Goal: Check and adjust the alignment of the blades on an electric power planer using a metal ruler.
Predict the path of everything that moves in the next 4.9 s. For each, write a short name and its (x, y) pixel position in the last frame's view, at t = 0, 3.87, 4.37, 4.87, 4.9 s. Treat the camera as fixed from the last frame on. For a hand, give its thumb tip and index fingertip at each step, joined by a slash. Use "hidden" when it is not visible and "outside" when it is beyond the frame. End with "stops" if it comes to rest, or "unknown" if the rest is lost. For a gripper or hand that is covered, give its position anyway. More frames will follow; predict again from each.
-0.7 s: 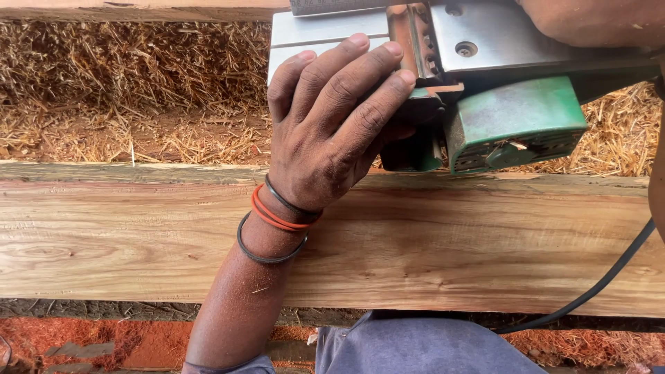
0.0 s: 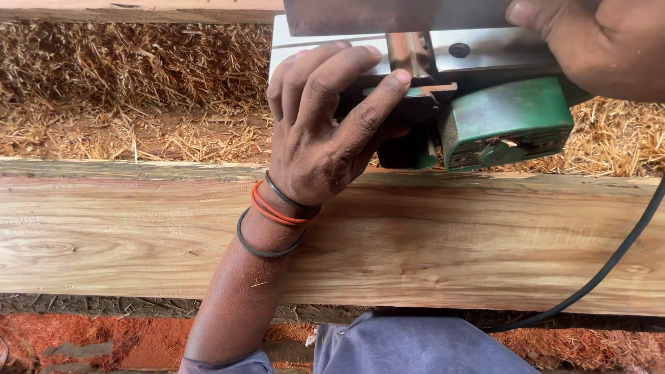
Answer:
green electric planer: (452, 85) (450, 76) (450, 76) (454, 70) (453, 71)
left hand: (403, 107)/(408, 72) (400, 92)/(404, 59) (401, 94)/(406, 58) (404, 89)/(408, 50) (404, 89)/(408, 50)

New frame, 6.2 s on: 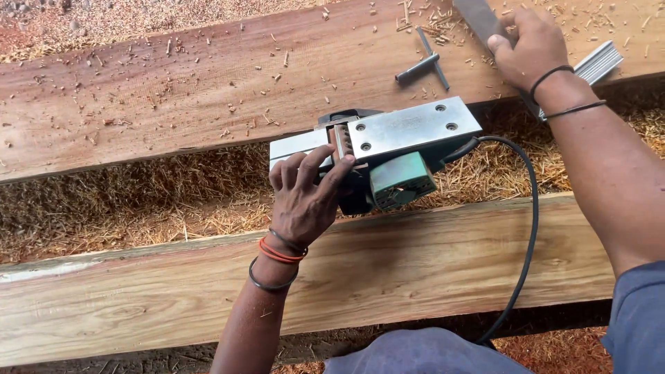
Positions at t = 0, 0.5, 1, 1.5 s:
right hand: (502, 39)/(507, 22) (434, 70)/(446, 51) (451, 75)/(452, 58) (452, 77)/(453, 55)

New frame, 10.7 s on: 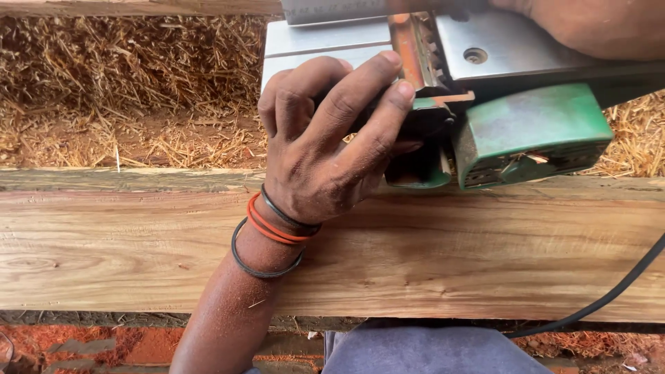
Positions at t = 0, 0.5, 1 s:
left hand: (406, 114)/(410, 87) (412, 116)/(413, 87) (415, 131)/(413, 95)

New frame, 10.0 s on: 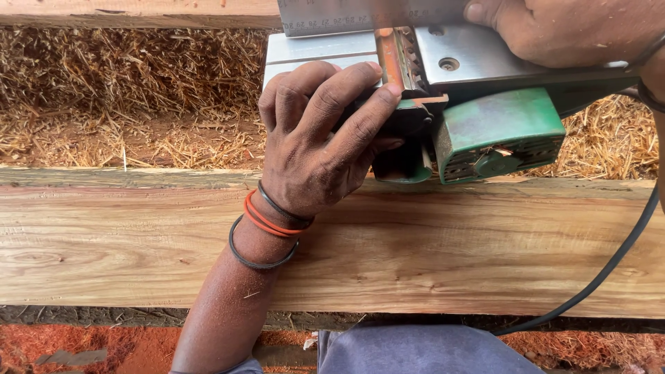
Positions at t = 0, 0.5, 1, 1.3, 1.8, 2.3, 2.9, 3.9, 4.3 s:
steel ruler (try square): hidden hidden (418, 10) (417, 11) (424, 6) (426, 31) (424, 35) (416, 36) (415, 33)

